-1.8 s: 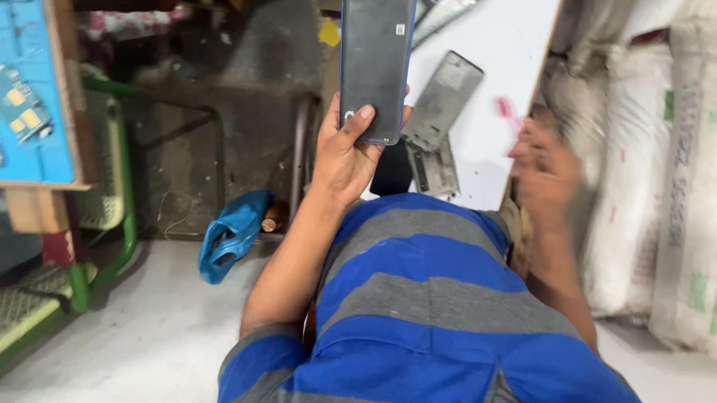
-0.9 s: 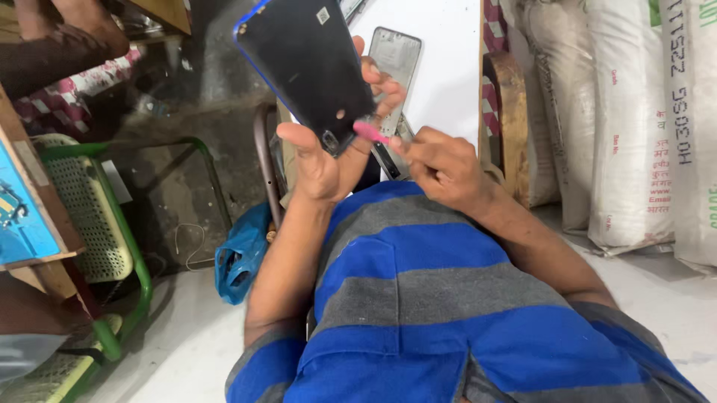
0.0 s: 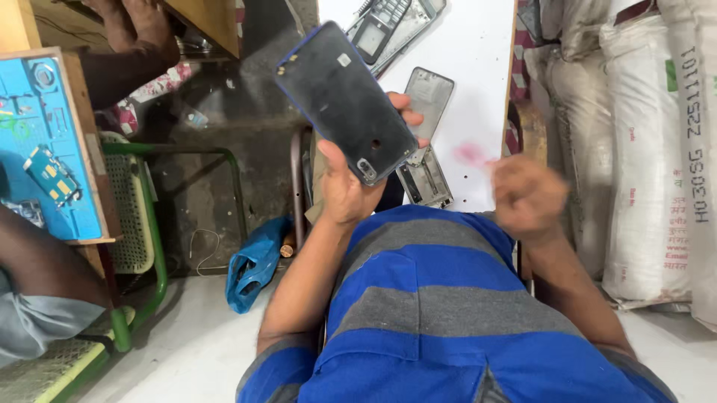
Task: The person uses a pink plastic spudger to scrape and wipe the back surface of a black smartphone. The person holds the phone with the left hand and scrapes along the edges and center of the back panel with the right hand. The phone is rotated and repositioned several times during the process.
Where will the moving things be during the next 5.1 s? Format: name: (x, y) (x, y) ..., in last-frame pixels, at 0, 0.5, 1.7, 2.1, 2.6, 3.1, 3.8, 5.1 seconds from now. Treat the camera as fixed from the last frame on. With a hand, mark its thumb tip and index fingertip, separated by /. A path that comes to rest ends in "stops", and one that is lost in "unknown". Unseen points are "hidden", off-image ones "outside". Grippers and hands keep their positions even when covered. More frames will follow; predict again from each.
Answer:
black smartphone with blue edge: (347, 103) (423, 137) (412, 166) (355, 138) (505, 144) (484, 106) (481, 112) (481, 117)
pink plastic brush-like spudger: (499, 167) (472, 125) (453, 138) (483, 202) (572, 133) (546, 125) (550, 125) (547, 132)
left hand: (319, 147)/(382, 94) (383, 162)/(437, 154) (377, 181)/(420, 166) (350, 172)/(381, 148) (432, 181)/(427, 170) (519, 374)/(551, 335) (475, 373)/(500, 344) outside
right hand: (493, 173)/(496, 177) (478, 140)/(468, 117) (458, 158)/(449, 151) (472, 211)/(472, 189) (542, 123)/(539, 135) (527, 106)/(522, 109) (528, 112)/(524, 120) (526, 117)/(519, 123)

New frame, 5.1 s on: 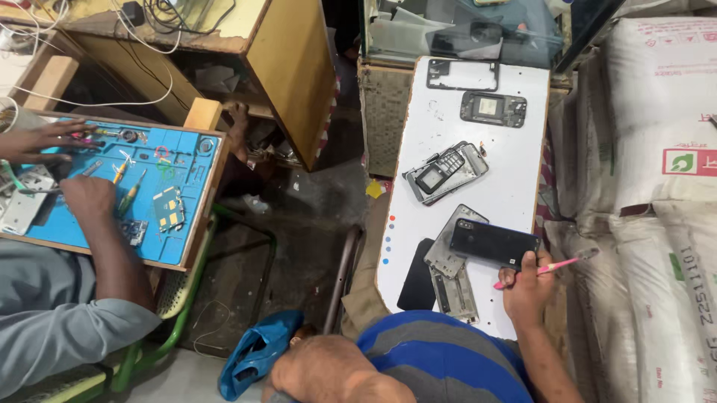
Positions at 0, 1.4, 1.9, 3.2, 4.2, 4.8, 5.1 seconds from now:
black smartphone with blue edge: (494, 244) (495, 240) (496, 241) (490, 238) (477, 243) (456, 226) (457, 228)
pink plastic brush-like spudger: (547, 269) (546, 263) (546, 263) (544, 260) (526, 257) (484, 247) (480, 245)
left hand: outside/(406, 394) (295, 230)/(306, 214) (383, 203)/(381, 207) (385, 218)/(384, 211) (437, 222)/(465, 213) (414, 214)/(439, 211) (416, 221)/(444, 206)
right hand: (530, 253)/(524, 256) (531, 248)/(526, 251) (534, 247)/(530, 251) (527, 246)/(522, 247) (509, 244)/(500, 246) (479, 257)/(478, 232) (478, 257)/(471, 236)

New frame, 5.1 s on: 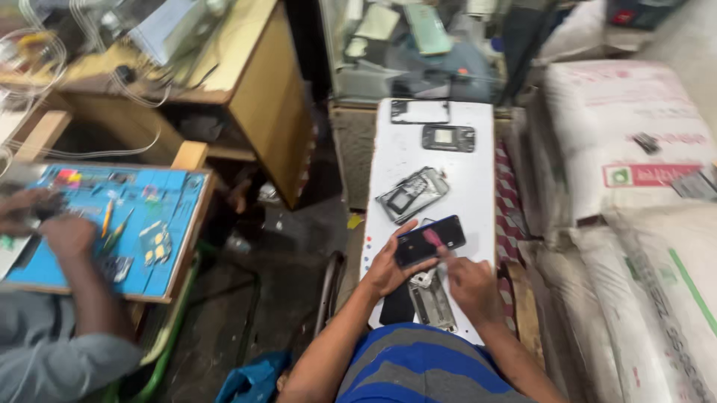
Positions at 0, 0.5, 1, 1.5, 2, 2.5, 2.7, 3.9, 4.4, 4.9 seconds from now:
pink plastic brush-like spudger: (450, 257) (431, 264) (444, 259) (455, 253) (445, 262) (446, 258) (457, 252) (438, 262) (446, 259) (461, 249)
right hand: (450, 270)/(441, 249) (441, 272)/(429, 257) (447, 269)/(438, 249) (451, 265)/(443, 247) (450, 273)/(439, 254) (450, 268)/(440, 248) (454, 265)/(448, 249) (452, 271)/(440, 253) (454, 269)/(442, 247) (458, 259)/(453, 243)

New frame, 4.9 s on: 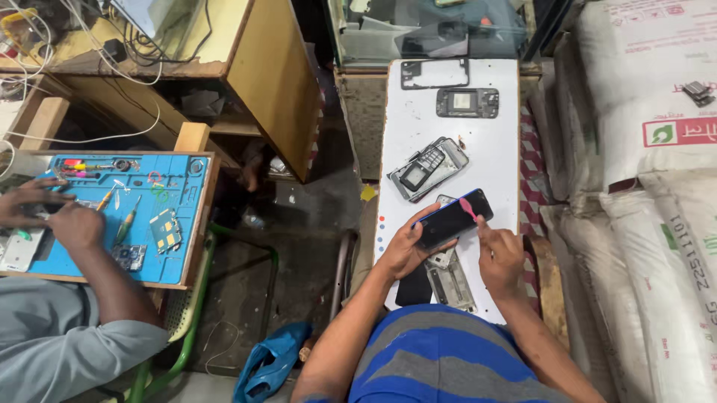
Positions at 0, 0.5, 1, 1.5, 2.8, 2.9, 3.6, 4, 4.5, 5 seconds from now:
pink plastic brush-like spudger: (482, 226) (483, 227) (478, 235) (461, 239) (498, 224) (502, 221) (467, 234) (497, 224) (452, 241) (453, 241)
left hand: (417, 224)/(440, 207) (415, 222)/(440, 207) (415, 222)/(443, 209) (411, 220)/(443, 207) (417, 224)/(444, 210) (419, 225)/(444, 210) (417, 222)/(434, 202) (417, 222)/(437, 206) (403, 215)/(425, 196) (407, 216)/(428, 197)
right hand: (479, 236)/(472, 220) (478, 233)/(474, 222) (478, 236)/(469, 229) (471, 244)/(455, 230) (496, 230)/(494, 213) (498, 229)/(498, 212) (475, 243)/(462, 227) (497, 233)/(494, 216) (466, 247)/(449, 234) (466, 247)/(448, 232)

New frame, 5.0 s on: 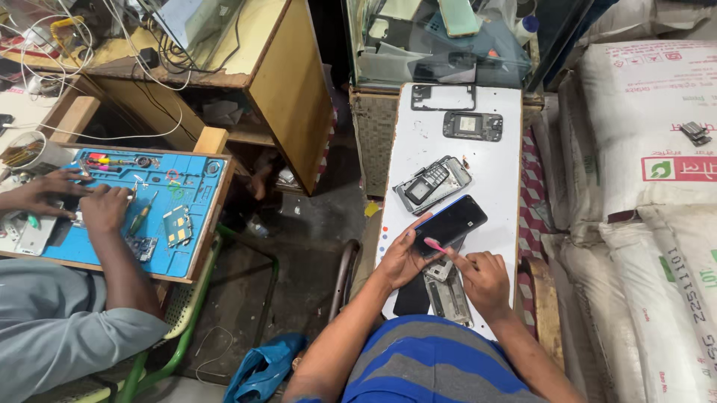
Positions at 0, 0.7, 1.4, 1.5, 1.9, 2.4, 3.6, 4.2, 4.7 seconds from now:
black smartphone with blue edge: (449, 226) (450, 225) (450, 227) (450, 227) (451, 226) (449, 227) (460, 218) (442, 210) (440, 212)
left hand: (409, 229)/(430, 214) (410, 228)/(431, 213) (408, 230)/(433, 215) (408, 231)/(433, 215) (410, 232)/(433, 215) (404, 229)/(428, 216) (427, 230)/(453, 216) (411, 224)/(446, 206) (419, 229)/(444, 206)

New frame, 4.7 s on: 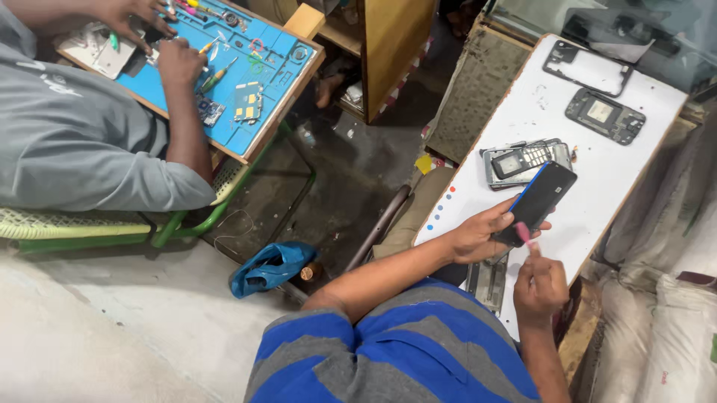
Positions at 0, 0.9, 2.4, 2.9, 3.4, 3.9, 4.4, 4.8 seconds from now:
black smartphone with blue edge: (537, 204) (537, 205) (554, 206) (555, 222) (544, 217) stops
pink plastic brush-like spudger: (534, 253) (529, 260) (540, 269) (545, 274) (541, 265) stops
left hand: (509, 212)/(540, 198) (504, 213)/(555, 210) (523, 229)/(564, 210) (527, 230)/(566, 235) (521, 221)/(533, 239) (522, 217)/(537, 234) stops
right hand: (532, 258)/(533, 244) (534, 262)/(529, 255) (540, 265)/(541, 251) (533, 267)/(554, 261) (534, 264)/(547, 253) stops

